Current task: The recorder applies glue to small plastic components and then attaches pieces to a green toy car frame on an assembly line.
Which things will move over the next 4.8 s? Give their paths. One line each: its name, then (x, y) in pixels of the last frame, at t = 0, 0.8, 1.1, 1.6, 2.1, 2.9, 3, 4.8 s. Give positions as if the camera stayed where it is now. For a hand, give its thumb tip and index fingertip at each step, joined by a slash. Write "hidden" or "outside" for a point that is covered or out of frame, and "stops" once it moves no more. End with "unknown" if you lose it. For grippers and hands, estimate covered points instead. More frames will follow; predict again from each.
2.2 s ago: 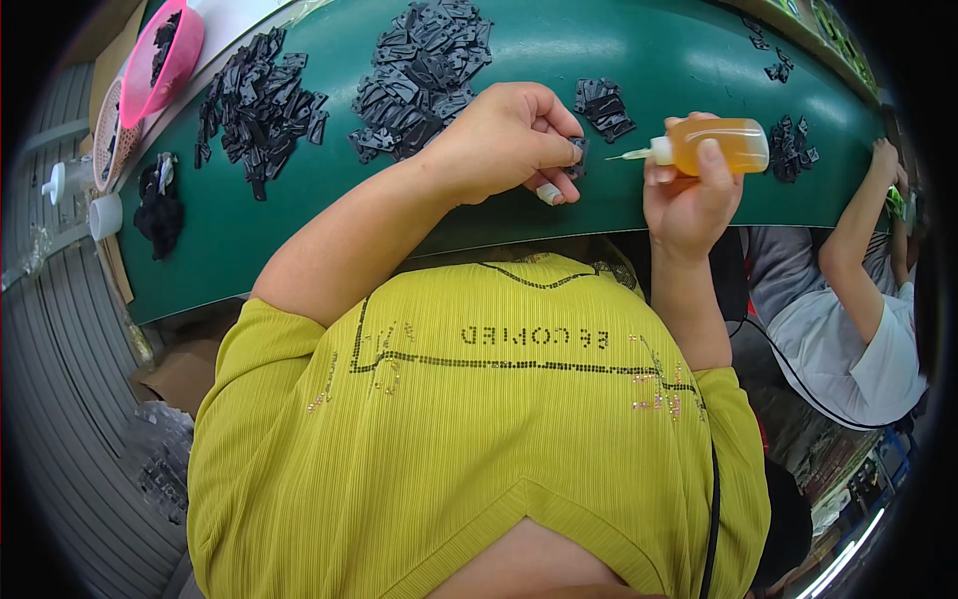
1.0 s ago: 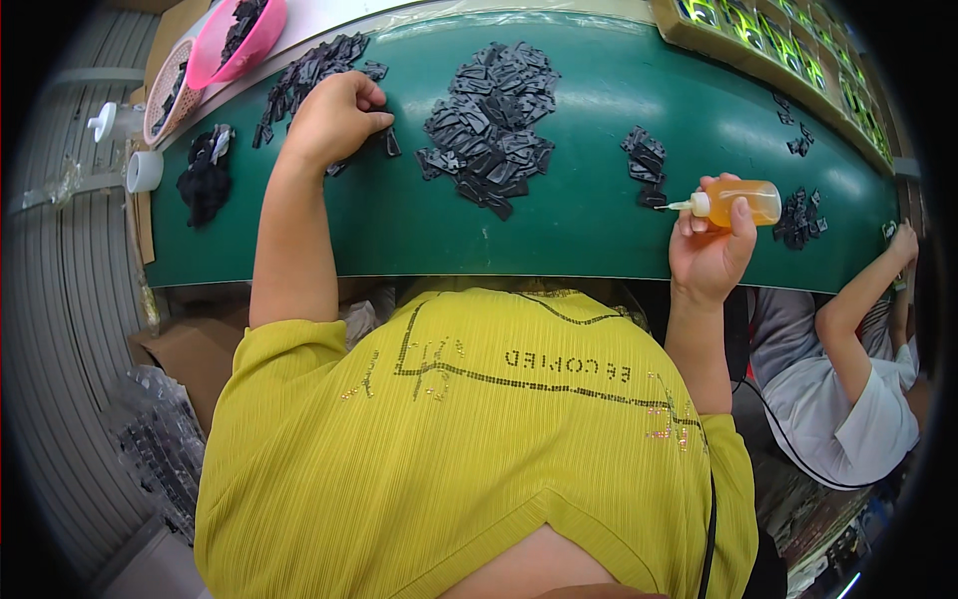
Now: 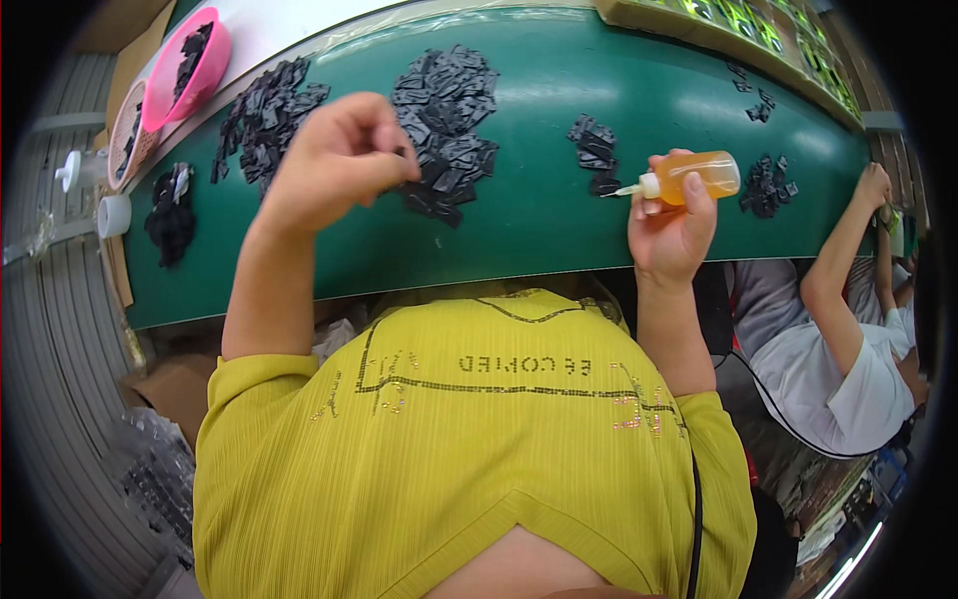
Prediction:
amber glue bottle: (693, 178) (667, 186) (672, 188) (681, 190) (654, 200) (698, 178) (702, 181) (682, 185)
small black plastic piece: (404, 156) hidden hidden (563, 201) (565, 203) (573, 167) (581, 162) hidden
right hand: (693, 176)/(685, 152) (647, 180)/(658, 164) unknown

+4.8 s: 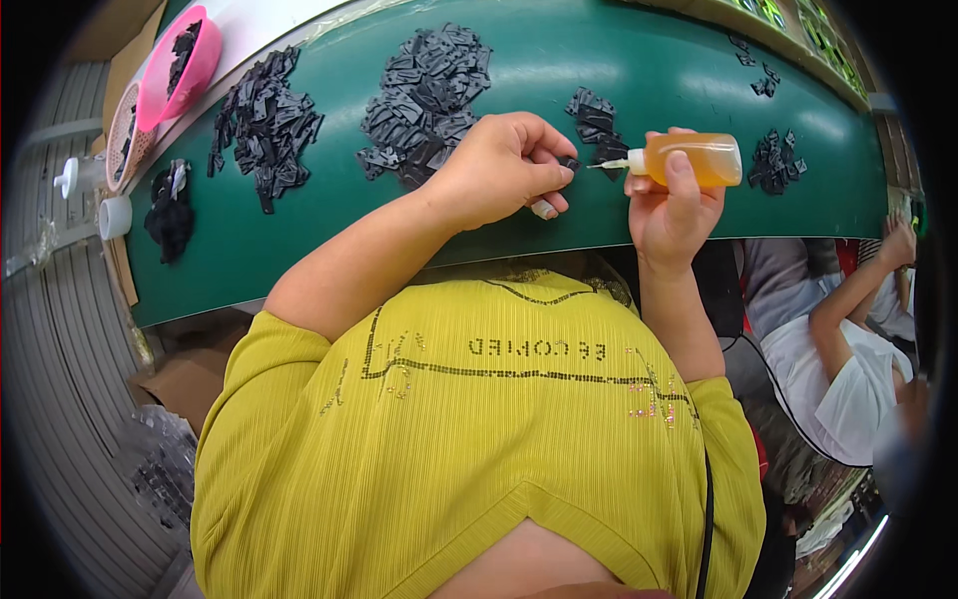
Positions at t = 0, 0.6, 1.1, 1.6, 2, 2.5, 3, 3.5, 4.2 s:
amber glue bottle: (689, 160) (677, 160) (694, 166) (670, 174) (662, 175) (715, 160) (707, 157) stops
small black plastic piece: (569, 165) (573, 168) (573, 166) (572, 175) (572, 178) (590, 129) hidden hidden hidden
left hand: (570, 172)/(571, 156) (570, 173)/(567, 163) (573, 175)/(569, 165) (575, 165)/(569, 158) (577, 168)/(571, 160) (590, 139)/(585, 125) (323, 39)/(307, 33) (237, 108)/(229, 112) (432, 102)/(438, 80)
right hand: (676, 154)/(680, 132) (657, 152)/(667, 133) (673, 159)/(682, 138) (645, 173)/(657, 144) (632, 176)/(649, 145) (715, 156)/(700, 129) (707, 154)/(695, 129) stops

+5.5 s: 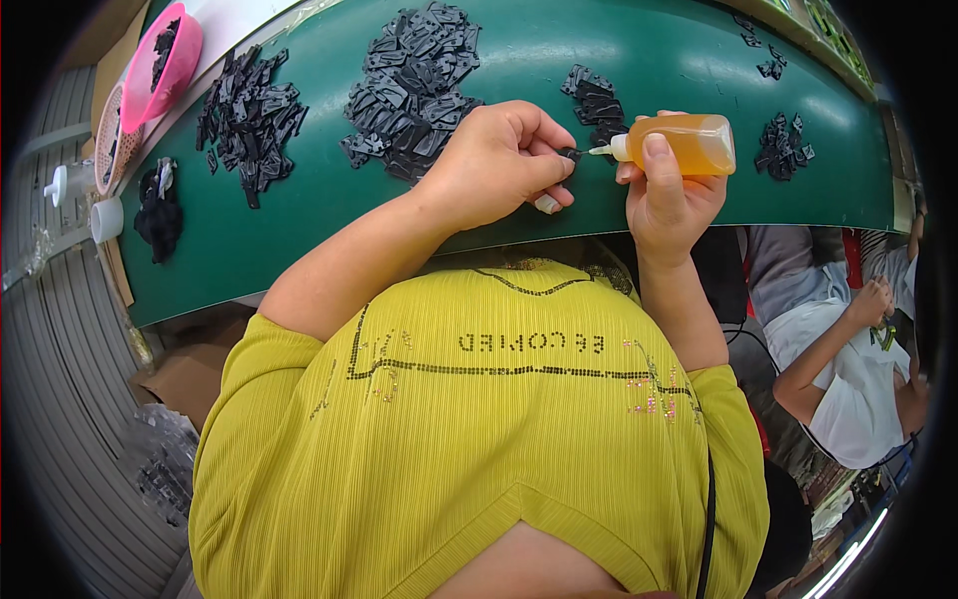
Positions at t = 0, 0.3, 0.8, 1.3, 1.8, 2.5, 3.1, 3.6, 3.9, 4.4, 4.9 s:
amber glue bottle: (678, 145) (696, 154) (668, 159) (701, 137) (717, 143) (709, 137) (699, 140) (690, 144) (676, 145) (676, 144) (677, 152)
small black plastic piece: hidden hidden hidden hidden hidden hidden (291, 34) (567, 157) (568, 162) stops
right hand: (653, 136)/(665, 120) (672, 146)/(685, 127) (637, 161)/(653, 129) (697, 137)/(685, 109) (723, 146)/(701, 113) (712, 138)/(695, 108) (692, 138)/(688, 114) (675, 137)/(679, 113) (653, 138)/(664, 117) (650, 136)/(662, 116) (654, 150)/(665, 124)

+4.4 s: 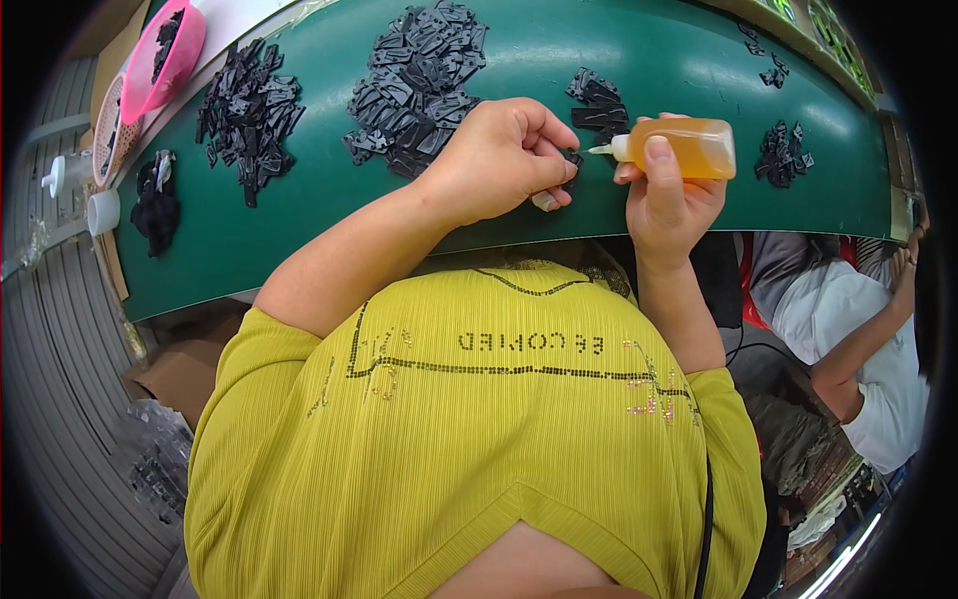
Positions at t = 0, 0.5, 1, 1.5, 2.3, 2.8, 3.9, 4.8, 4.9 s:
amber glue bottle: (678, 148) (678, 156) (669, 160) (712, 145) (711, 147) (697, 151) (681, 160) (668, 171) (665, 170)
small black plastic piece: (572, 165) (568, 166) (570, 168) (572, 140) hidden hidden hidden hidden hidden
small black plastic piece: hidden hidden hidden hidden (299, 83) (567, 174) (568, 179) (594, 130) (596, 125)
left hand: (569, 167)/(566, 151) (569, 155)/(567, 146) (570, 156)/(567, 147) (576, 134)/(573, 120) (295, 91)/(281, 79) (566, 165)/(562, 157) (568, 173)/(562, 168) unknown
right hand: (653, 139)/(665, 120) (656, 153)/(667, 128) (642, 164)/(657, 131) (714, 146)/(696, 115) (710, 144)/(698, 113) (686, 146)/(687, 120) (647, 151)/(663, 128) (639, 176)/(653, 140) (637, 175)/(652, 140)

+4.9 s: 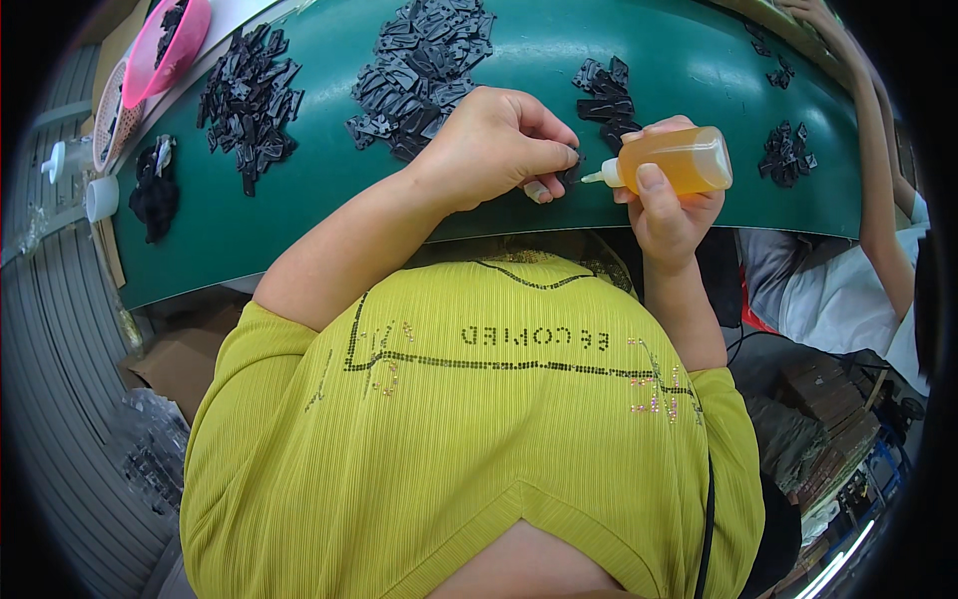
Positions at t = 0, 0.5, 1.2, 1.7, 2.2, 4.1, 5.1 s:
amber glue bottle: (671, 162) (728, 146) (720, 140) (712, 138) (694, 146) (677, 152) (714, 142)
small black plastic piece: (602, 116) (615, 91) hidden hidden hidden hidden hidden
small black plastic piece: hidden hidden (296, 66) (513, 94) (576, 153) (575, 159) hidden
right hand: (643, 165)/(658, 131) (735, 143)/(711, 110) (723, 141)/(704, 108) (713, 137)/(702, 110) (675, 139)/(684, 118) (648, 149)/(661, 122) (711, 140)/(701, 111)

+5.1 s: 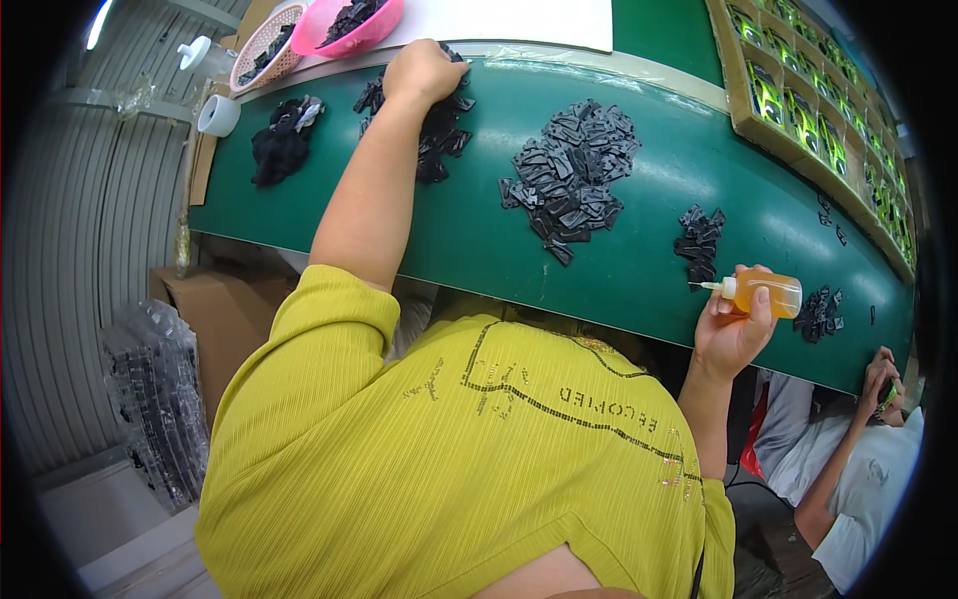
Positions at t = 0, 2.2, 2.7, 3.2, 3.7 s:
amber glue bottle: (763, 294) (735, 300) (730, 296) (771, 297) (766, 291)
small black plastic piece: hidden hidden (657, 280) (696, 221) hidden
right hand: (762, 292)/(761, 267) (717, 296)/(734, 273) (705, 291)/(723, 271) (776, 298)/(765, 268) (769, 289)/(762, 261)

